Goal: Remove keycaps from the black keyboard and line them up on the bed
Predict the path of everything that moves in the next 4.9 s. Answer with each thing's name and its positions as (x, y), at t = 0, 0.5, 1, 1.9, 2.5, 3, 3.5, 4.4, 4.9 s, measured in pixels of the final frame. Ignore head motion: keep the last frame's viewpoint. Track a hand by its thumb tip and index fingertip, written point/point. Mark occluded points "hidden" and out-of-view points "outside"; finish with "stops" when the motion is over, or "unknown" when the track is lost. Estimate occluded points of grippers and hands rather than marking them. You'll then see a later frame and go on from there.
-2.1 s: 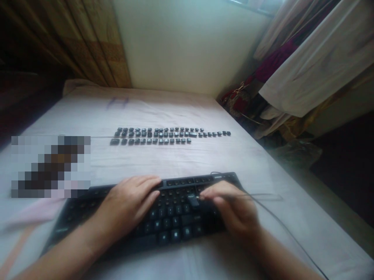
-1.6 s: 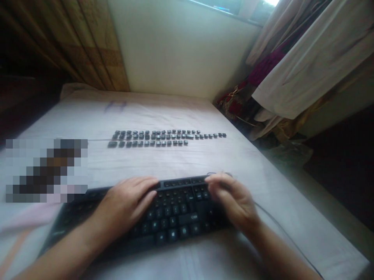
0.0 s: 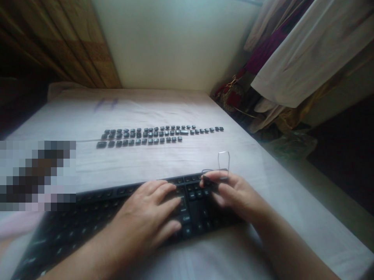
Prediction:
wire keycap puller: (214, 180) (216, 175) (215, 179) (209, 173) hidden hidden hidden (198, 135) (243, 148)
large black keycap: hidden hidden hidden (207, 178) (187, 136) (188, 138) stops
left hand: (177, 220)/(182, 203) (174, 219)/(181, 202) (173, 219)/(182, 201) (170, 219)/(179, 202) (175, 215)/(176, 200) (175, 219)/(176, 199) (169, 218)/(178, 200) (170, 217)/(177, 200) (170, 217)/(175, 201)
right hand: (214, 185)/(203, 180) (217, 177)/(204, 176) (210, 185)/(202, 177) (207, 183)/(202, 171) (188, 142)/(186, 138) (187, 143)/(184, 139) (187, 143)/(185, 139) (190, 136)/(189, 136) (248, 129)/(231, 153)

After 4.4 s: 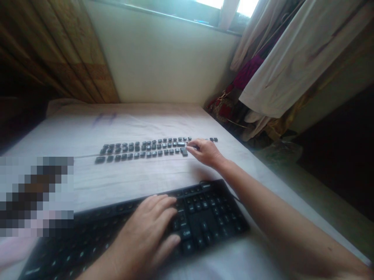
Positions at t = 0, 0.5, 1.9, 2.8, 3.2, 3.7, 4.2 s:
wire keycap puller: (195, 148) (236, 161) (208, 206) (204, 205) (205, 206) (210, 201) (214, 195)
left hand: (171, 233)/(177, 215) (172, 233)/(175, 216) (149, 278)/(158, 206) (147, 276)/(157, 205) (148, 275)/(158, 205) (147, 276)/(158, 205) (153, 268)/(159, 206)
right hand: (187, 149)/(187, 149) (238, 144)/(226, 165) (200, 208)/(192, 210) (196, 210)/(188, 214) (195, 207)/(191, 211) (202, 201)/(202, 200) (200, 202)/(201, 200)

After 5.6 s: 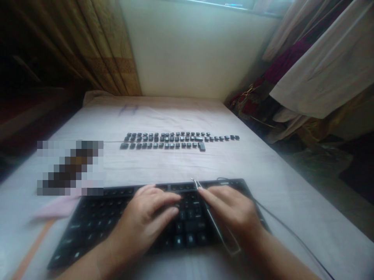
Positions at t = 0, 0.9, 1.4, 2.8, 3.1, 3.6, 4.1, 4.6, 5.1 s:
wire keycap puller: (212, 214) (206, 193) (206, 193) (206, 193) (206, 193) (196, 198) (243, 178) (232, 194) (226, 195)
small black keycap: hidden (177, 208) (220, 145) (208, 145) stops
left hand: (175, 207)/(181, 201) (173, 213)/(176, 207) (161, 197)/(162, 183) (158, 198)/(161, 184) (160, 197)/(162, 185) (161, 198)/(162, 184) stops
right hand: (210, 199)/(199, 191) (181, 211)/(175, 208) (222, 148)/(218, 146) (214, 146)/(209, 144) (209, 176)/(199, 178) (205, 184)/(203, 190) (225, 187)/(221, 185) (220, 197)/(216, 200) (215, 197)/(216, 208)

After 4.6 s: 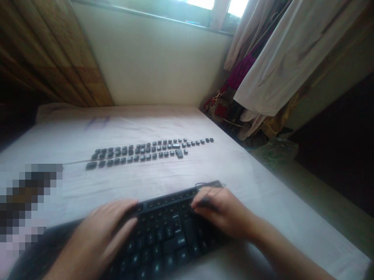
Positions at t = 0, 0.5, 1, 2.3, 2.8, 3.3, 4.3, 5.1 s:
wire keycap puller: (206, 203) (201, 204) (216, 192) (189, 263) (190, 257) (195, 257) (174, 208) (174, 208)
small black keycap: (193, 208) (193, 208) (195, 210) (157, 243) (159, 245) (161, 242) (158, 226) (189, 152)
left hand: (136, 224)/(137, 204) (134, 225)/(136, 205) (137, 222)/(137, 205) (153, 239)/(162, 236) (157, 250)/(166, 239) (155, 248)/(162, 236) (150, 240)/(160, 224) (143, 240)/(145, 206)
right hand: (196, 207)/(193, 212) (192, 208)/(195, 219) (202, 198)/(200, 206) (171, 258)/(158, 254) (168, 252)/(159, 254) (173, 253)/(163, 252) (171, 229)/(164, 223) (192, 158)/(189, 157)

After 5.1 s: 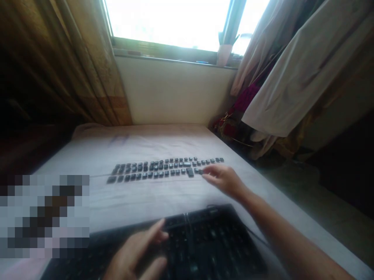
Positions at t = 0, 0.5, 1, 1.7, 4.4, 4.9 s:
wire keycap puller: (189, 231) (189, 231) (189, 231) (188, 228) (226, 228) (220, 225)
right hand: (203, 178)/(200, 176) (205, 171)/(202, 170) (206, 171)/(202, 168) (189, 229)/(195, 234) (217, 233)/(212, 237) (213, 231)/(208, 235)

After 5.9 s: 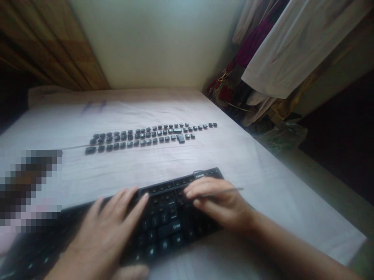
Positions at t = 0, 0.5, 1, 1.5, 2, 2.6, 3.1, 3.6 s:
wire keycap puller: (210, 195) (210, 187) (199, 211) (194, 212) (187, 205) (173, 183) stops
small black keycap: hidden hidden (164, 217) (160, 213) (156, 209) (155, 208) (153, 209) (175, 160)
left hand: (131, 251)/(147, 196) (144, 247)/(151, 197) (160, 221)/(164, 211) (153, 216)/(158, 213) (151, 211)/(154, 206) (149, 213)/(153, 206) (149, 213)/(154, 207) (128, 202)/(134, 193)
right hand: (195, 200)/(188, 200) (198, 195)/(190, 193) (187, 219)/(178, 213) (192, 200)/(179, 197) (187, 198)/(179, 195) (174, 207)/(166, 199) (154, 215)/(153, 208) (180, 160)/(177, 158)

